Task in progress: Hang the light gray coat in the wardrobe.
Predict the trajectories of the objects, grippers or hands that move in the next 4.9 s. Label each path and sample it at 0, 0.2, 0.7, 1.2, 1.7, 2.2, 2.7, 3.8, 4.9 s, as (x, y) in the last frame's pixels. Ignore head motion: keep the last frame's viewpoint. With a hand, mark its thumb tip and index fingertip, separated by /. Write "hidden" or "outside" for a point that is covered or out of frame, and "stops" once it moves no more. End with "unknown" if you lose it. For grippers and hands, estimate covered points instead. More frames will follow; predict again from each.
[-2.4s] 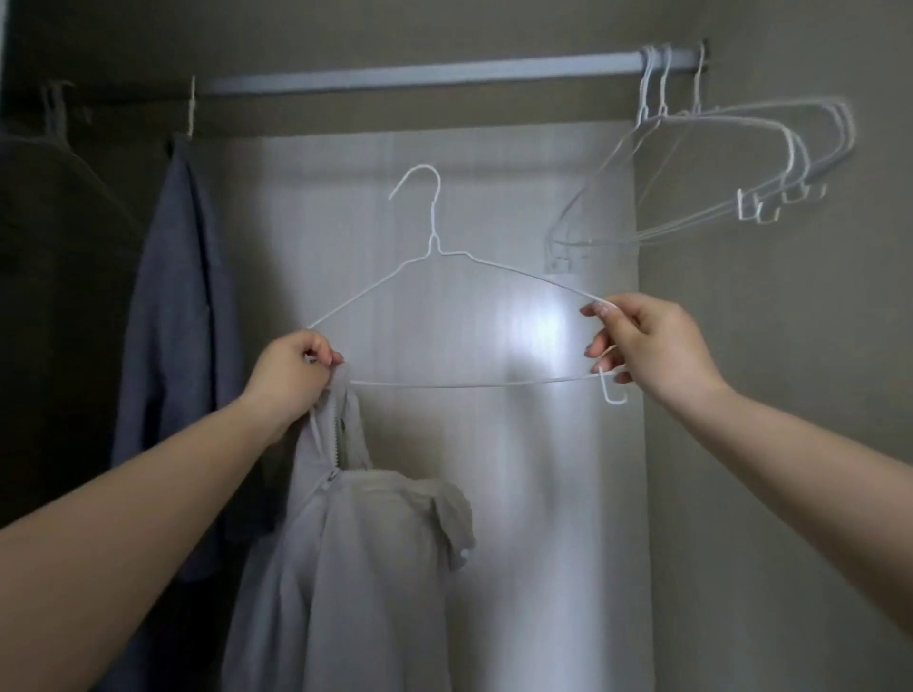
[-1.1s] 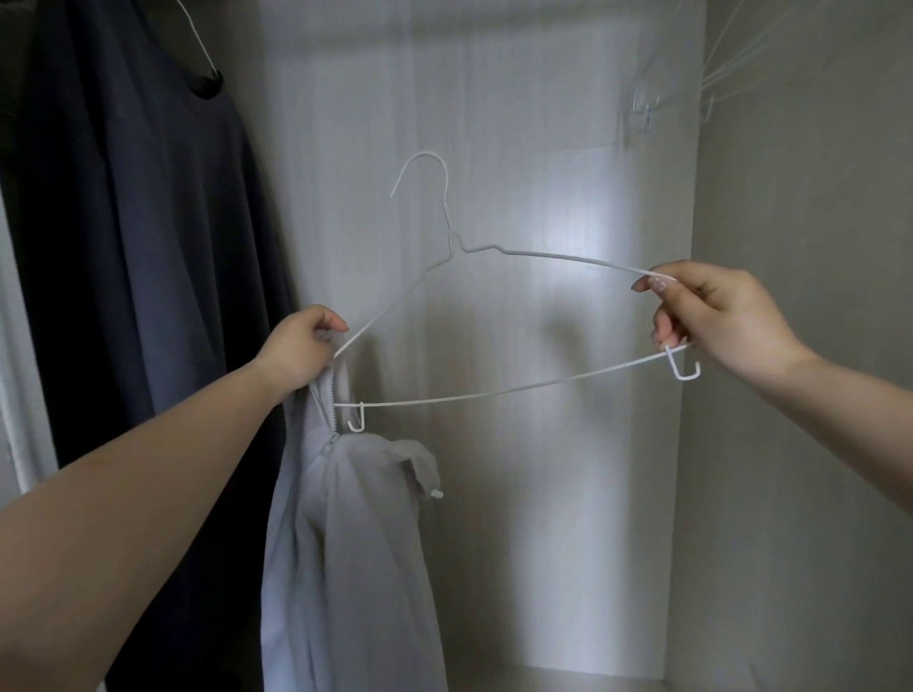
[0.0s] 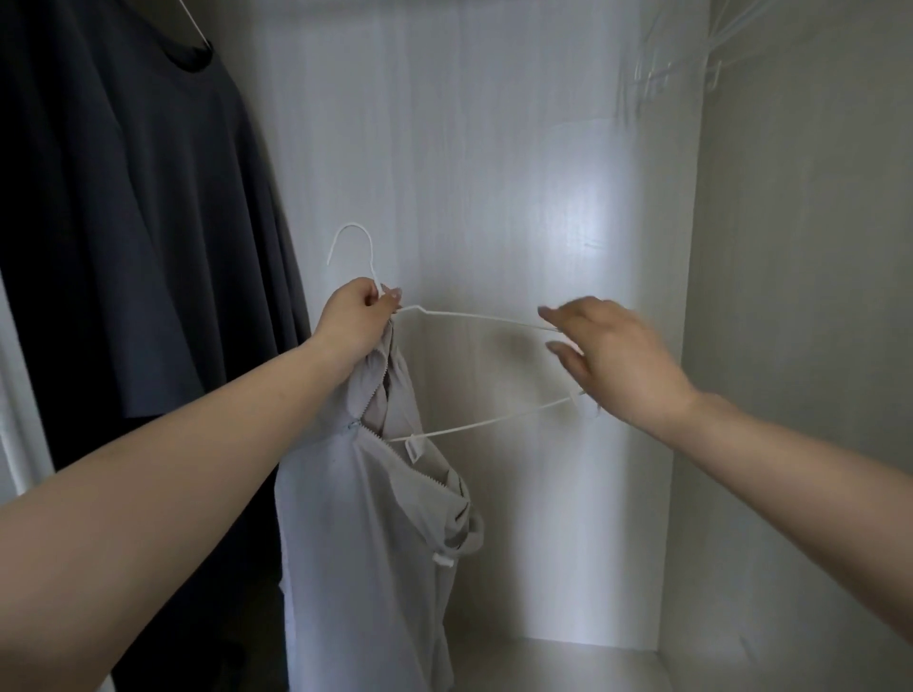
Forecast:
light gray zip coat: (364, 521) (376, 535) (402, 558) (434, 555) (456, 573) (464, 600) (492, 575) (501, 580) (473, 521)
white wire hanger: (421, 357) (432, 355) (431, 348) (362, 384) (436, 385) (438, 394) (481, 359) (499, 358) (458, 284)
left hand: (393, 285)/(379, 308) (398, 282)/(400, 298) (379, 274)/(384, 283) (334, 341)/(332, 349) (437, 342)/(432, 343) (433, 351)/(431, 347) (395, 364)/(393, 381) (403, 396)/(394, 381) (363, 286)/(355, 295)
right hand: (555, 332)/(544, 310) (476, 448)/(456, 434) (440, 534)/(435, 527) (522, 441)/(563, 433) (495, 395)/(492, 381) (506, 425)/(502, 431) (577, 385)/(575, 401) (589, 391)/(568, 394) (566, 343)/(550, 352)

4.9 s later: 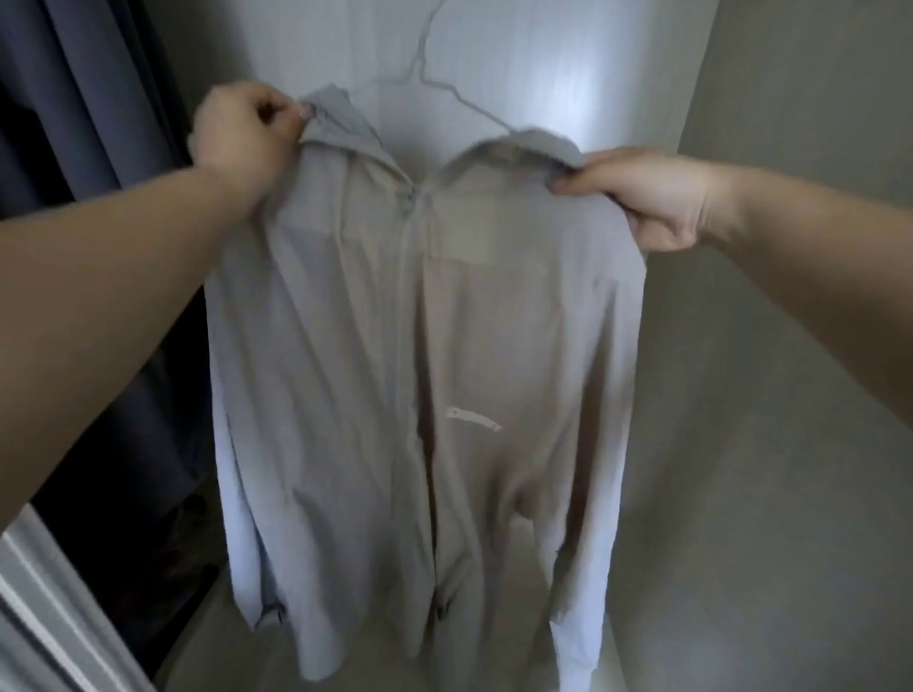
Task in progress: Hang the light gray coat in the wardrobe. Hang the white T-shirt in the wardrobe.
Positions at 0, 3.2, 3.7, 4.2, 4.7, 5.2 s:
light gray zip coat: (428, 378) (167, 113) (308, 156) (308, 156) hidden hidden
white wire hanger: (424, 86) outside hidden hidden hidden hidden
left hand: (303, 100)/(295, 118) outside (285, 333)/(131, 229) unknown
right hand: (546, 187)/(527, 198) outside (277, 348)/(287, 258) unknown

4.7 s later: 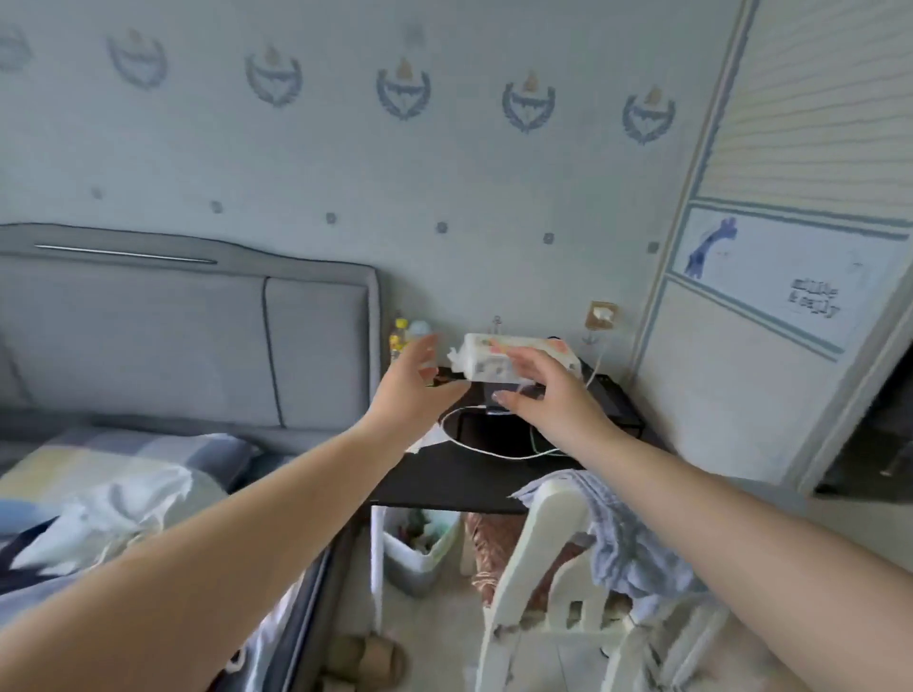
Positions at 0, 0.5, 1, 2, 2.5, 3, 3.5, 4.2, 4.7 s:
left hand: (467, 379)/(438, 331) outside outside outside outside outside outside outside outside
right hand: (491, 397)/(498, 352) (30, 544)/(38, 486) outside outside outside outside outside outside outside

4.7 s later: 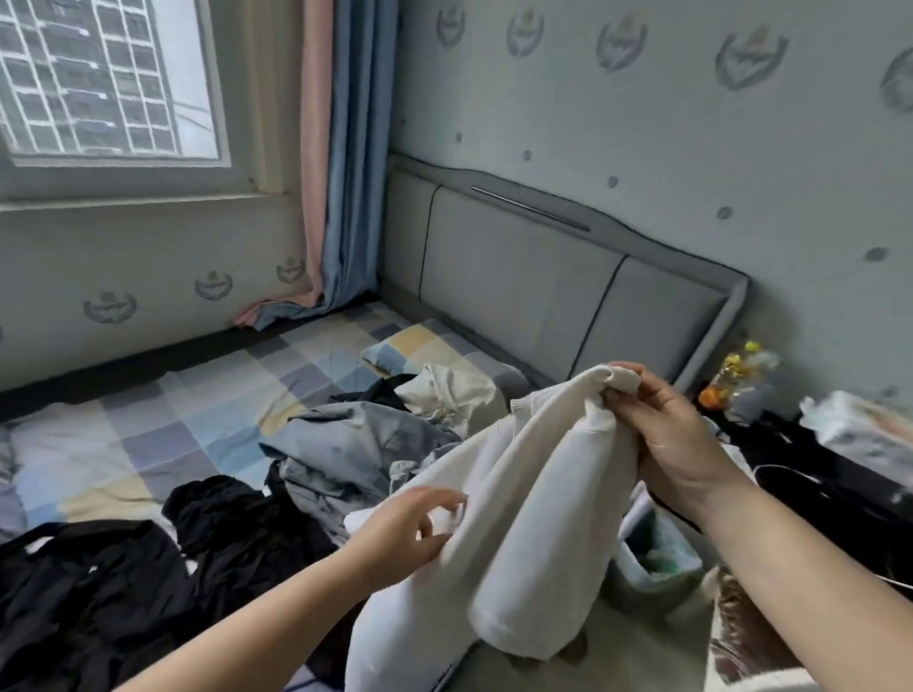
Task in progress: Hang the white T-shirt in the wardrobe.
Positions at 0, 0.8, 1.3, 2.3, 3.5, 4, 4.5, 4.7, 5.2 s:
white T-shirt: (499, 528) outside hidden hidden hidden hidden hidden hidden hidden
left hand: (448, 534)/(471, 501) outside outside unknown

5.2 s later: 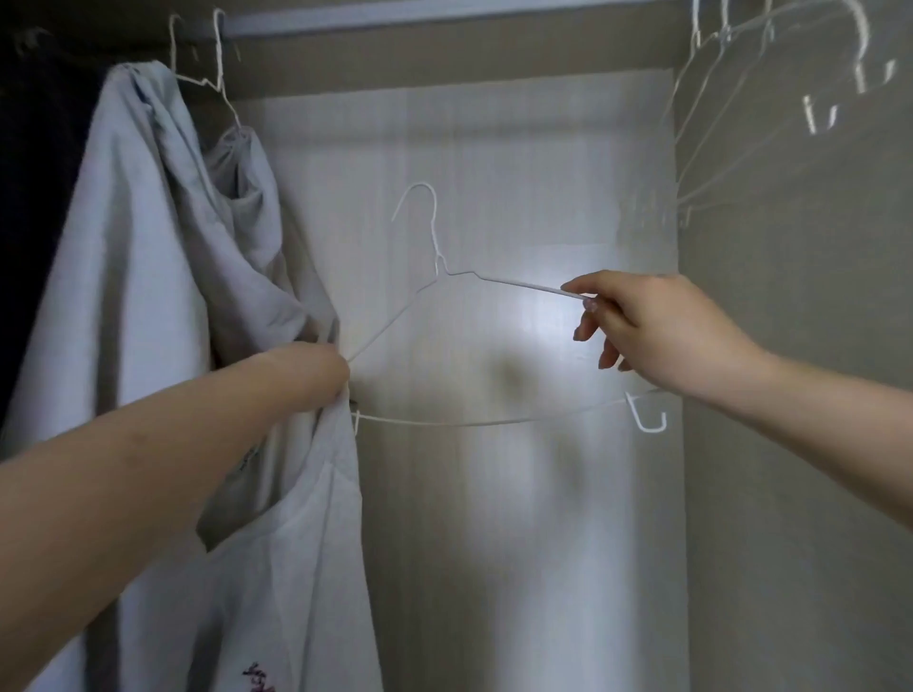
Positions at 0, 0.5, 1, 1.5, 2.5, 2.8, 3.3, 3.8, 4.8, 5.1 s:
white T-shirt: (285, 578) (277, 620) (371, 613) (428, 576) (433, 616) (441, 624) (516, 668) (575, 650) (523, 632) (510, 629)
white wire hanger: (464, 335) (432, 364) (449, 367) (444, 377) (410, 392) (390, 416) (446, 431) (499, 442) (519, 400) (503, 395)
left hand: (318, 380)/(316, 386) (304, 427)/(297, 425) (365, 392)/(367, 383) (436, 288)/(408, 330) (360, 351)/(352, 383) (351, 377)/(341, 406) (464, 407)/(442, 419) (425, 442)/(431, 431) (436, 438)/(417, 442) (422, 412)/(408, 427)
right hand: (593, 297)/(557, 289) (578, 326)/(535, 319) (585, 332)/(548, 326) (547, 373)/(509, 351) (532, 544)/(569, 537) (550, 502)/(568, 501) (514, 462)/(516, 452) (578, 481)/(550, 468) (626, 478)/(611, 464) (624, 502)/(595, 498)

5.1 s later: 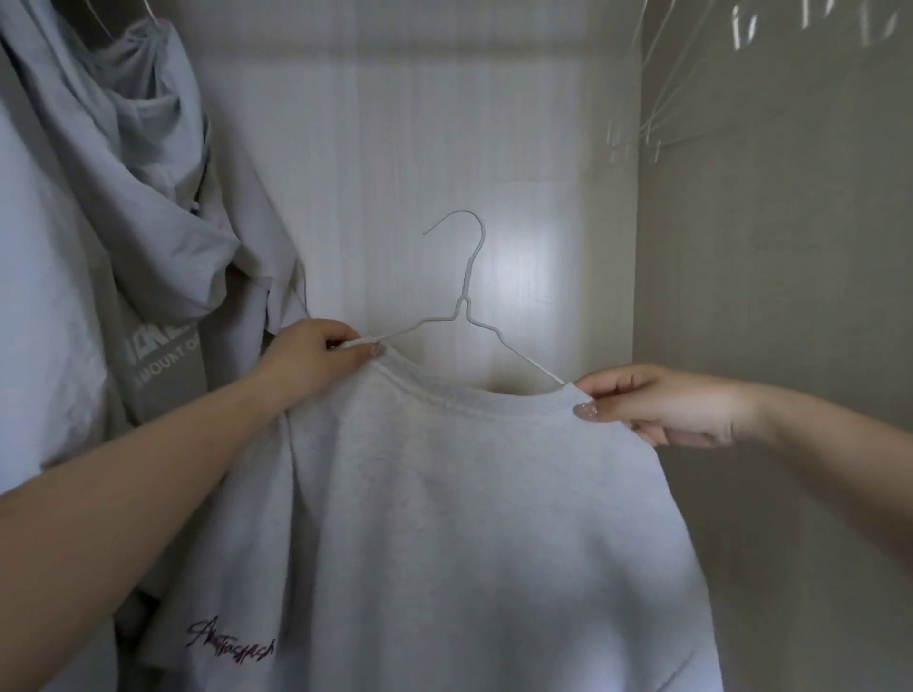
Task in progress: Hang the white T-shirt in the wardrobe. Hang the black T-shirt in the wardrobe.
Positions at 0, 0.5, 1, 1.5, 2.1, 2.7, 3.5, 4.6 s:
white T-shirt: (471, 542) (430, 502) (308, 381) (194, 219) (127, 198) (102, 240) (185, 352) hidden
white wire hanger: (464, 325) (390, 303) (319, 100) outside outside outside outside hidden
left hand: (382, 344)/(368, 361) (381, 301)/(384, 285) (283, 145)/(306, 151) outside outside outside unknown
right hand: (578, 421)/(550, 419) (425, 356)/(425, 364) (262, 166)/(261, 169) outside outside outside unknown

